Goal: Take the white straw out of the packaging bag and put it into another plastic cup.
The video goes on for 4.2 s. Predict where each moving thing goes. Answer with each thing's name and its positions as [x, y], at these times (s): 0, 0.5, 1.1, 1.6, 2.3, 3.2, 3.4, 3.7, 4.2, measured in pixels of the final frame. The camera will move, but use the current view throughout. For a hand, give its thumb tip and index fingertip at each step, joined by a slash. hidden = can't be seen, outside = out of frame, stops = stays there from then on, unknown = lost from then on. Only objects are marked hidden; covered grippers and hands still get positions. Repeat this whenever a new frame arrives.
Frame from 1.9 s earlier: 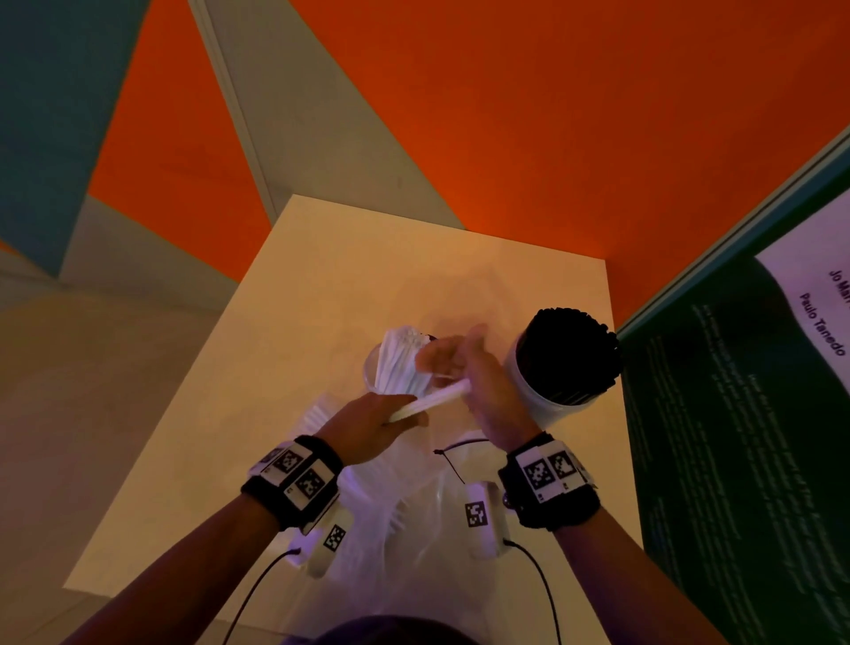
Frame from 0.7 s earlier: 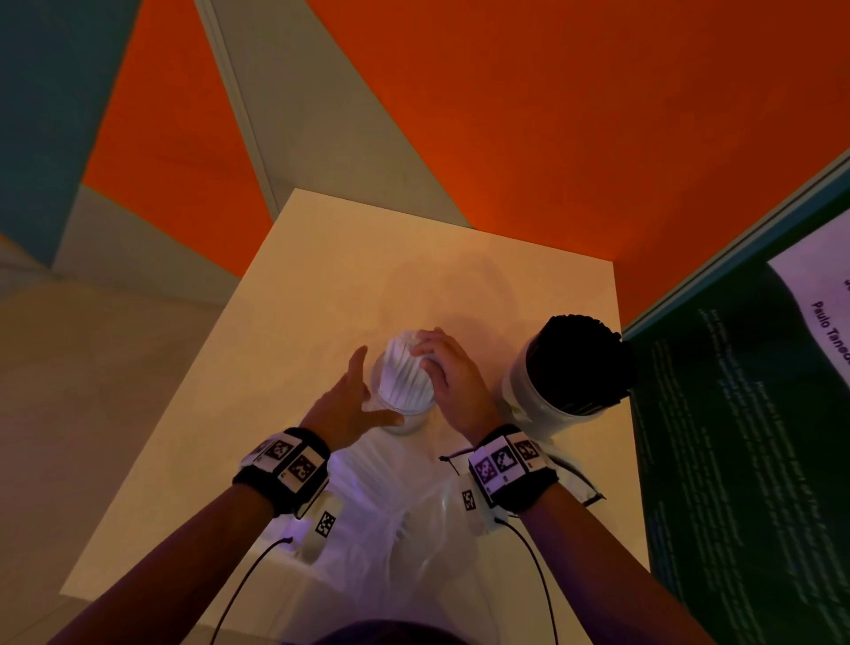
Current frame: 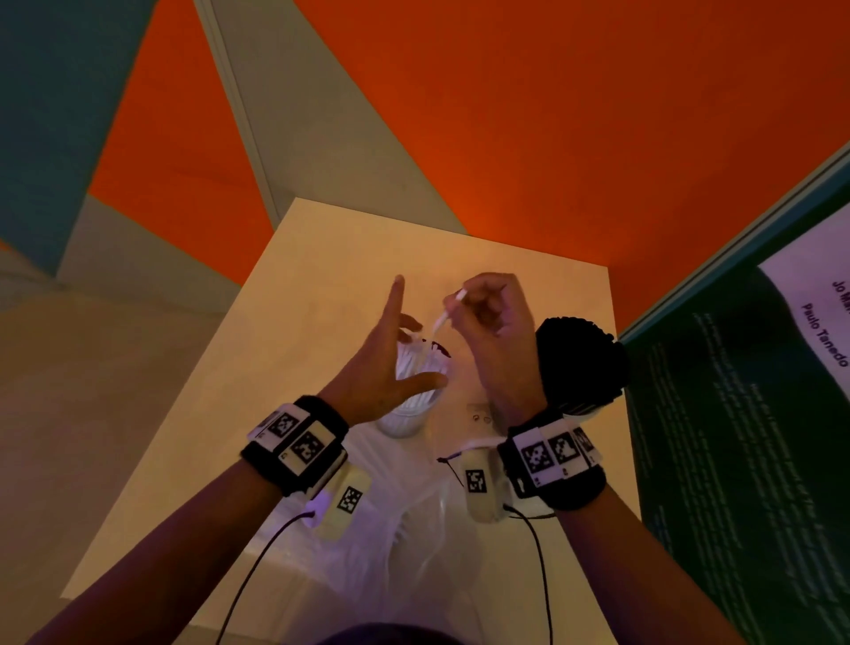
clear plastic packaging bag: [396, 519] [396, 519] [354, 538] [341, 544] [388, 519] stops
bunch of white straws: hidden hidden hidden hidden [486, 482] [433, 390] [447, 346] [440, 346] hidden
left hand: [444, 377]/[393, 279] [400, 446]/[374, 412] [372, 503]/[368, 502] [362, 508]/[355, 506] [479, 521]/[475, 445] [436, 409]/[435, 424] [437, 386]/[424, 353] [418, 416]/[377, 332] [417, 411]/[397, 342]
right hand: [452, 301]/[465, 294] [432, 374]/[432, 363] [376, 499]/[383, 498] [379, 501]/[383, 494] [532, 471]/[533, 476] [422, 384]/[434, 361] [462, 320]/[476, 308] [450, 320]/[448, 288] [359, 382]/[376, 329]

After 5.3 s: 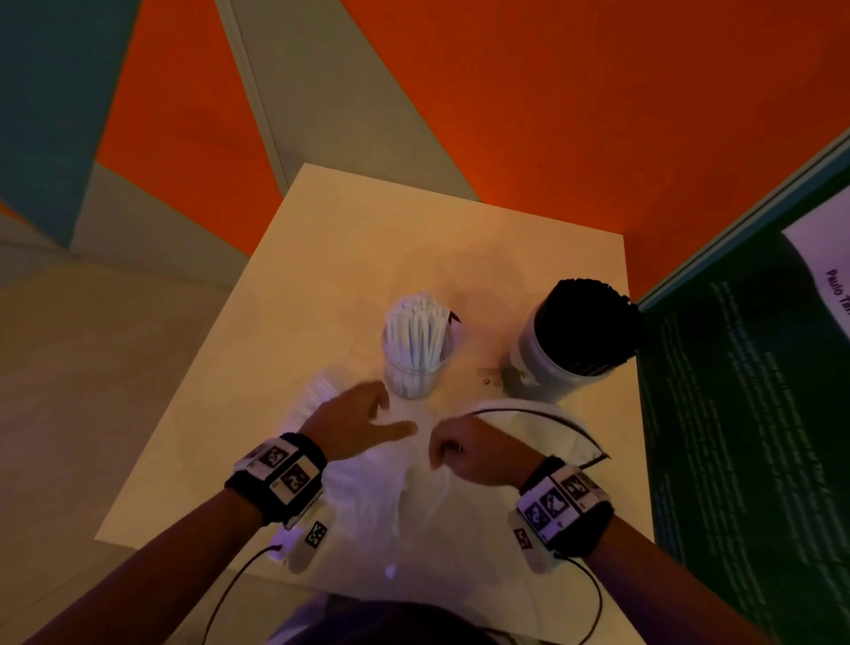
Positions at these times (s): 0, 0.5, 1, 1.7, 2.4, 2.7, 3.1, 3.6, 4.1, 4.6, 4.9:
clear plastic packaging bag: [385, 485] [370, 495] [364, 506] [399, 477] stops
bunch of white straws: hidden hidden hidden [485, 463] [437, 369] [449, 316] hidden hidden hidden hidden hidden
left hand: [417, 432]/[387, 412] [393, 461]/[386, 457] [389, 467]/[383, 464] [448, 471]/[436, 424] [443, 376]/[446, 379] [458, 352]/[440, 305] [437, 370]/[382, 292] [426, 377]/[406, 314] [434, 372]/[411, 305] [417, 378]/[361, 306] [420, 464]/[393, 442]
right hand: [445, 453]/[432, 466] [396, 465]/[397, 448] [390, 470]/[395, 462] [517, 463]/[521, 459] [438, 318]/[430, 311] [451, 288]/[454, 272] [445, 288]/[433, 277] [371, 337]/[380, 300] [414, 307]/[408, 299] [422, 316]/[429, 279] [465, 422]/[453, 434]

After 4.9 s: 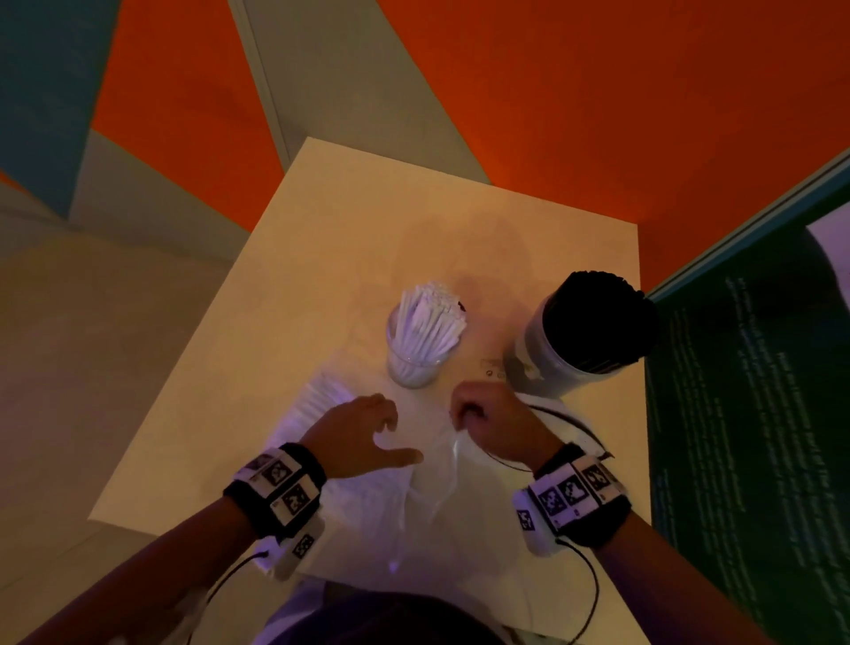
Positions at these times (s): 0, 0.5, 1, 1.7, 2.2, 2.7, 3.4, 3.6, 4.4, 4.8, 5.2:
clear plastic packaging bag: [379, 485] [363, 506] [349, 525] [395, 510] [395, 510] [395, 510] [395, 510] [395, 510] [324, 560] [348, 552] [408, 523]
bunch of white straws: hidden hidden hidden [499, 436] [438, 367] [466, 263] hidden hidden hidden hidden hidden
left hand: [419, 459]/[391, 433] [402, 461]/[388, 458] [401, 469]/[387, 464] [522, 457]/[521, 402] [439, 373]/[436, 376] [478, 304]/[471, 253] [416, 446]/[387, 401] [422, 474]/[400, 448] [393, 459]/[387, 454] [401, 460]/[391, 451] [506, 489]/[497, 423]
right hand: [467, 417]/[454, 429] [394, 458]/[391, 450] [393, 468]/[389, 455] [520, 421]/[517, 421] [457, 300]/[442, 297] [457, 248]/[462, 222] [427, 339]/[437, 296] [458, 440]/[440, 449] [401, 465]/[397, 450] [420, 473]/[424, 468] [554, 450]/[555, 454]

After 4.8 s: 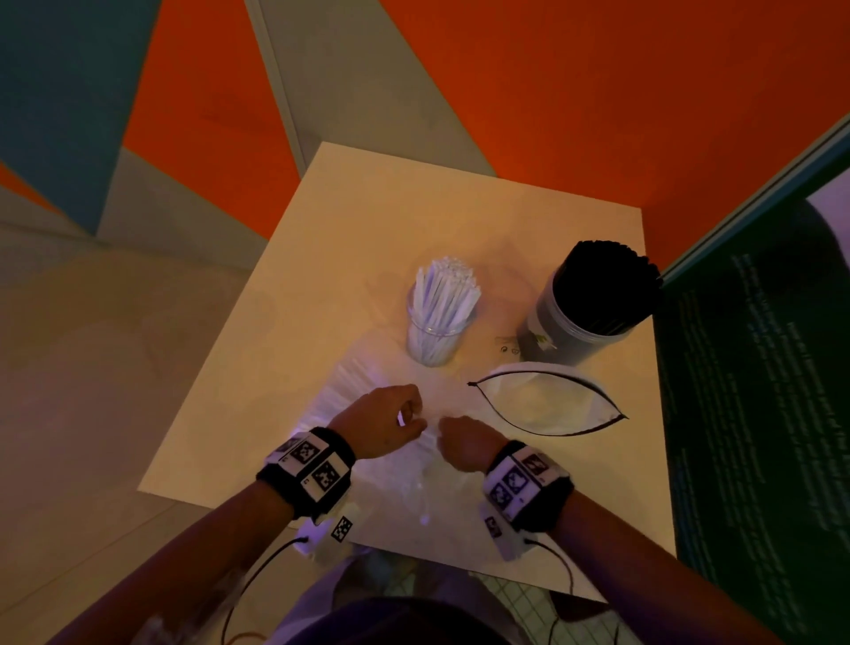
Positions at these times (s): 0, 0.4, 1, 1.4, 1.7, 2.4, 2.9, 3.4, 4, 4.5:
clear plastic packaging bag: [392, 459] [446, 412] [446, 412] [446, 412] [446, 412] [446, 412] [374, 467] [385, 470] [416, 446] [416, 446]
bunch of white straws: hidden [527, 400] [472, 352] [490, 261] [473, 256] hidden hidden hidden hidden hidden
bunch of white straws: hidden hidden hidden hidden hidden hidden hidden hidden [524, 373] [466, 334]
left hand: [426, 421]/[417, 414] [526, 435]/[515, 380] [466, 364]/[468, 372] [482, 310]/[465, 283] [423, 333]/[432, 318] [438, 418]/[416, 415] [418, 419]/[410, 426] [421, 422]/[409, 427] [521, 419]/[508, 347] [443, 354]/[450, 359]
right hand: [444, 437]/[447, 436] [570, 394]/[571, 401] [506, 253]/[473, 283] [486, 234]/[495, 225] [459, 240]/[462, 236] [464, 426]/[454, 437] [421, 437]/[420, 437] [419, 450]/[423, 435] [564, 347]/[574, 371] [536, 229]/[502, 246]

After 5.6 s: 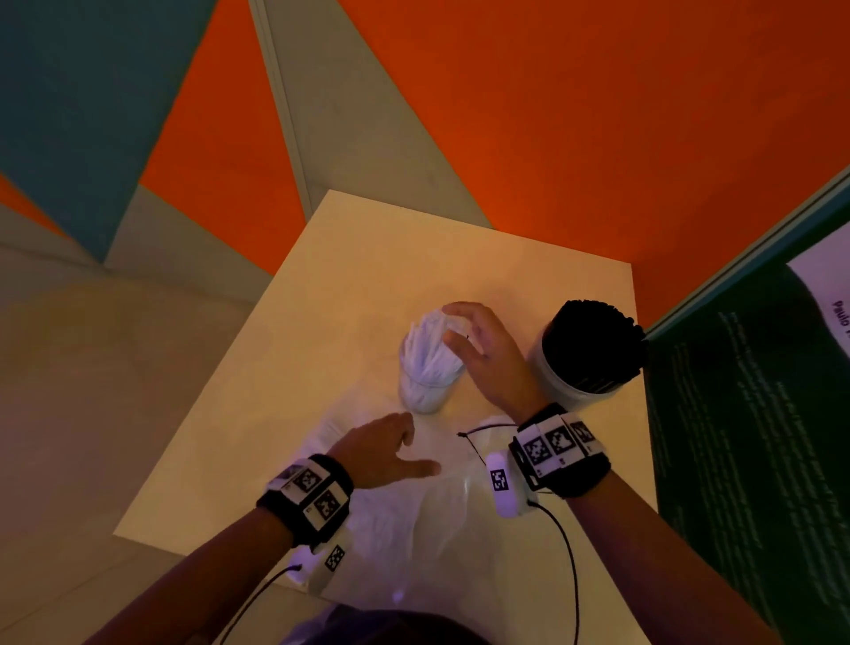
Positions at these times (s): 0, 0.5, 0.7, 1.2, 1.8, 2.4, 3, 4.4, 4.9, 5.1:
clear plastic packaging bag: [398, 499] [388, 511] [379, 514] [373, 522] [400, 494] stops
bunch of white straws: hidden hidden hidden hidden [505, 488] [476, 403] [491, 308] hidden hidden hidden
left hand: [440, 469]/[404, 447] [420, 473]/[408, 476] [415, 477]/[403, 479] [407, 489]/[394, 489] [450, 485]/[436, 458] [458, 419]/[451, 417] [462, 368]/[423, 311] [444, 350]/[444, 307] [409, 405]/[384, 358] [440, 476]/[412, 452]
right hand: [449, 332]/[444, 310] [421, 512]/[420, 512] [407, 499]/[411, 483] [404, 497]/[408, 492] [552, 464]/[553, 467] [508, 336]/[478, 352] [501, 290]/[511, 272] [427, 365]/[438, 319] [485, 428]/[486, 412] [457, 487]/[441, 491]

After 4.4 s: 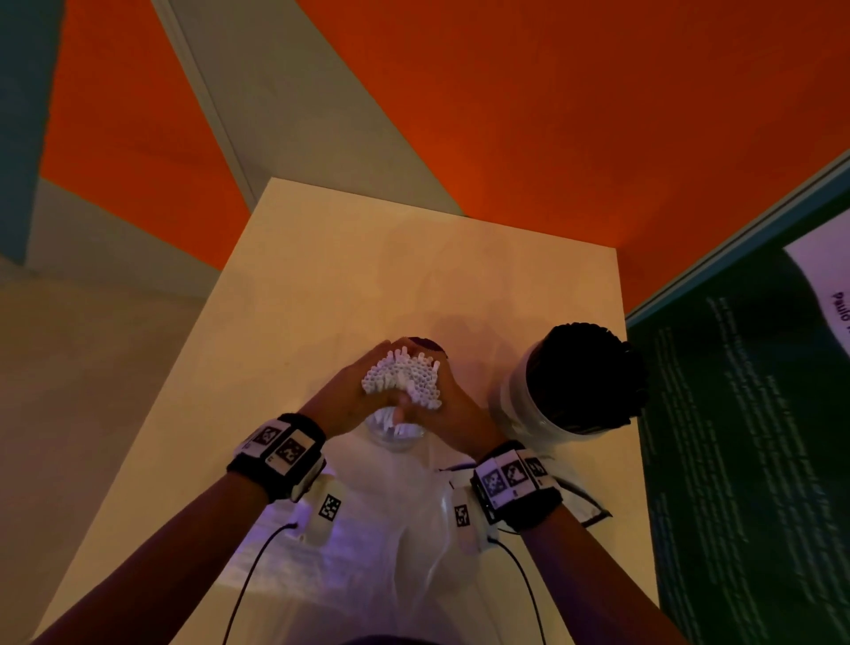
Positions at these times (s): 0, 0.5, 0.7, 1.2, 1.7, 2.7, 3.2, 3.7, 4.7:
clear plastic packaging bag: [379, 525] [379, 525] [379, 525] [333, 576] [338, 571] [375, 545] [375, 545] [375, 545] [336, 605]
bunch of white straws: hidden hidden hidden hidden hidden [404, 455] [463, 380] [416, 401] hidden
left hand: [411, 396]/[409, 340] [373, 471]/[342, 405] [413, 553]/[381, 514] [372, 564]/[369, 546] [375, 562]/[368, 535] [403, 458]/[402, 455] [425, 434]/[408, 379] [408, 453]/[368, 351] [377, 562]/[365, 559]
right hand: [392, 413]/[403, 353] [464, 478]/[465, 462] [436, 547]/[418, 554] [365, 550]/[363, 532] [379, 553]/[378, 529] [418, 428]/[408, 408] [462, 366]/[467, 360] [414, 407]/[414, 382] [371, 553]/[369, 544]

